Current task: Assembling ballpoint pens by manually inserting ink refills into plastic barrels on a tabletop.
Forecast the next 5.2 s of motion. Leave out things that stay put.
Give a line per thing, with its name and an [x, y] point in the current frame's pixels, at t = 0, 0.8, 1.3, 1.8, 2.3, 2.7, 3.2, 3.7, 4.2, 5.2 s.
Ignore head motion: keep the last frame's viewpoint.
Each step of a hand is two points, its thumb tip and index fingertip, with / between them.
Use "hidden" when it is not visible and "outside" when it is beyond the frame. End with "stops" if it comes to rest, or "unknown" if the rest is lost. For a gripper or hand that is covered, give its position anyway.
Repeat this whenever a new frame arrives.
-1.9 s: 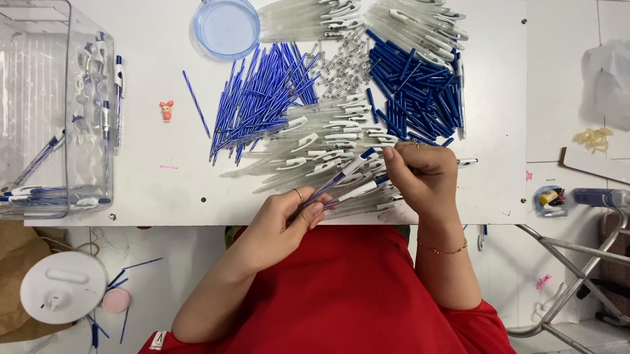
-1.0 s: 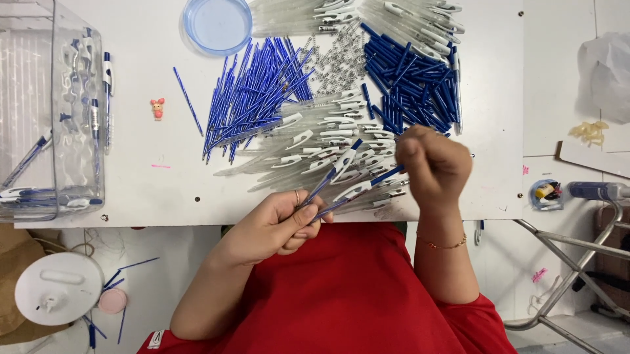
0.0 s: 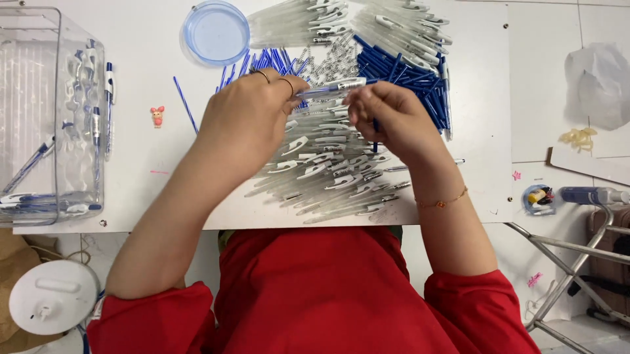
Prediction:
clear pen with white clip: [320, 90] [295, 66] [289, 56] [215, 116] [171, 141] [190, 142] [186, 138] [242, 131] [290, 151] [302, 103]
clear pen with white clip: [315, 95] [290, 72] [282, 60] [232, 128] [194, 154] [209, 155] [208, 150] [246, 150] [313, 172] [307, 125]
blue ink refill: hidden [345, 73] [378, 44] [356, 73] [275, 74] hidden hidden hidden hidden hidden
dark blue pen plunger: hidden hidden [335, 52] [260, 92] [188, 99] [210, 103] [204, 98] [262, 86] hidden hidden
left hand: [288, 101]/[298, 95] [254, 75]/[271, 60] [254, 61]/[271, 49] [207, 140]/[211, 125] [175, 163]/[186, 160] [192, 163]/[204, 169] [189, 162]/[201, 160] [245, 160]/[253, 145] [275, 168]/[294, 178] [297, 114]/[284, 129]
right hand: [367, 89]/[350, 95] [373, 68]/[366, 70] [367, 51]/[371, 48] [368, 56]/[361, 63] [270, 56]/[276, 68] [283, 82]/[276, 77] [380, 48]/[375, 45] [386, 77]/[377, 64] [311, 104]/[331, 136] [339, 82]/[339, 89]

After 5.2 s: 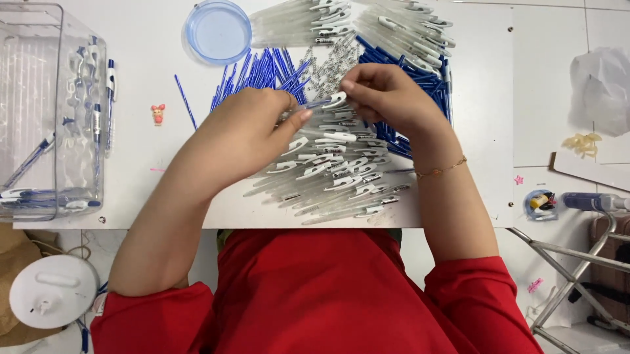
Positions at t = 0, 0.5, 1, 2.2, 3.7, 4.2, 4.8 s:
clear pen with white clip: [308, 105] [291, 79] [288, 82] [287, 93] hidden hidden hidden
clear pen with white clip: [313, 128] [310, 102] [300, 106] [293, 99] hidden hidden hidden
blue ink refill: hidden [359, 51] [384, 53] [448, 58] [514, 50] [509, 49] [470, 53]
left hand: [303, 116]/[289, 131] [283, 89]/[283, 102] [278, 93]/[275, 107] [260, 119]/[272, 107] [381, 31]/[415, 16] [362, 28]/[417, 30] [317, 27]/outside
right hand: [345, 85]/[344, 93] [398, 45]/[386, 44] [392, 35]/[373, 51] [460, 26]/[438, 61] [542, 26]/[501, 53] [532, 24]/[493, 52] [468, 38]/[452, 54]

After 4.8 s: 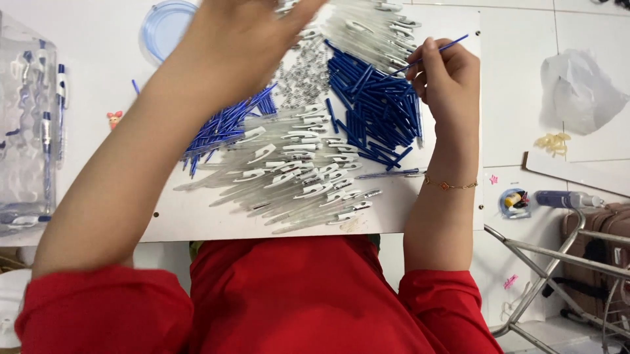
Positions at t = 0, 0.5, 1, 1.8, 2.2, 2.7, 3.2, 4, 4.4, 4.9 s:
blue ink refill: [429, 55] [327, 62] [248, 140] [212, 131] hidden hidden hidden hidden hidden hidden
left hand: [270, 30]/outside [141, 194]/[126, 167] [154, 175]/[138, 152] [155, 172]/[142, 153] [219, 130]/[204, 123] [131, 106]/[103, 85] [111, 106]/[104, 103] [135, 98]/[122, 91] [132, 103]/[120, 99] [132, 106]/[121, 103]
right hand: [428, 39]/[413, 56] [314, 79]/[313, 82] [234, 116]/[258, 137] [351, 65]/[335, 59] [373, 99]/[345, 83] [394, 79]/[377, 69] [390, 85]/[375, 74] outside outside/[341, 1] [343, 6]/outside

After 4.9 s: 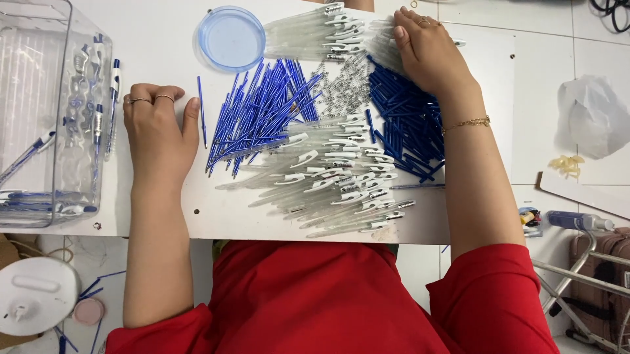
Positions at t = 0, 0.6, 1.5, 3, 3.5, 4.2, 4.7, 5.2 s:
bunch of assembled pens: [35, 202] [35, 202] [35, 202] [14, 211] outside outside [117, 130] [109, 136]
left hand: [192, 102]/[182, 98] [192, 107]/[182, 101] [134, 144]/[122, 131] [45, 167]/[61, 183] [138, 232]/[84, 214] [82, 212]/[39, 205] [234, 168]/[193, 158] [174, 165]/[175, 154]
right hand: [399, 27]/[395, 13] [414, 19]/outside [428, 225]/[424, 205] [434, 217]/[436, 202] [434, 214]/[435, 199] [434, 213]/[436, 197] [436, 215]/[437, 201] [438, 215]/[441, 200]

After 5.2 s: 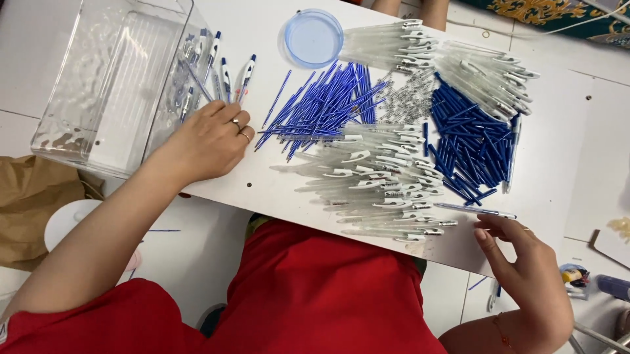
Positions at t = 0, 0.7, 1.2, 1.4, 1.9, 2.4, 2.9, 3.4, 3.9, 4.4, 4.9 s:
bunch of assembled pens: [222, 88] [222, 111] stops
small bunch of assembled pens: [192, 51] [188, 55] [160, 53] [109, 8] [242, 101] [250, 77] stops
clear pen with white clip: hidden hidden hidden hidden hidden [262, 122] [376, 228] [381, 220] [383, 233] [374, 217] [376, 219]
dark blue pen plunger: hidden hidden hidden hidden hidden hidden [399, 227] [419, 217] [423, 224] [445, 209] [413, 206]
left hand: [241, 136]/[243, 128] [176, 68]/[159, 55] [149, 72]/[143, 51] [107, 57]/[96, 9] [228, 117]/[223, 90] [267, 123]/[265, 117] [375, 237]/[373, 229] [389, 226]/[384, 223] [392, 226]/[380, 251] [375, 201]/[371, 230] [391, 190]/[404, 209]
right hand: [477, 236]/[483, 223] [479, 237]/[483, 224] [477, 235]/[481, 222] [476, 235]/[479, 222] [478, 237]/[480, 221] [470, 222]/[470, 213] [409, 210]/[405, 252] [431, 200]/[424, 237] [433, 202]/[441, 247] [471, 186]/[465, 223] [419, 170]/[391, 182]

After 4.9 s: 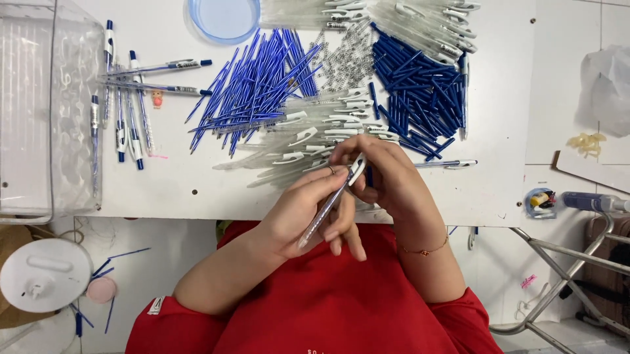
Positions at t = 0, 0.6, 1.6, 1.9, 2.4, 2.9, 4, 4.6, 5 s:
clear pen with white clip: [332, 201] [324, 179] [323, 80] [237, 118] [194, 148] [287, 138] hidden hidden hidden
blue ink refill: hidden [367, 135] [419, 33] [434, 39] [282, 46] hidden hidden hidden hidden
clear pen with white clip: [159, 88] [159, 88] [159, 88] [159, 88] [159, 88] [159, 88] [159, 88] [157, 79] [325, 186]
left hand: [341, 166]/[359, 184] [337, 147]/[361, 151] [328, 59]/[350, 71] [252, 81]/[285, 93] [186, 133]/[215, 131] [290, 141]/[291, 126] [136, 131]/[130, 124] [156, 80]/[158, 71] [314, 180]/[326, 171]
right hand: [368, 136]/[341, 155] [380, 116]/[362, 129] [444, 5]/[430, 27] [452, 8]/[438, 27] [288, 26]/[301, 34] [503, 99]/[492, 111] [439, 111]/[447, 90] [423, 123]/[425, 111] [351, 188]/[350, 192]

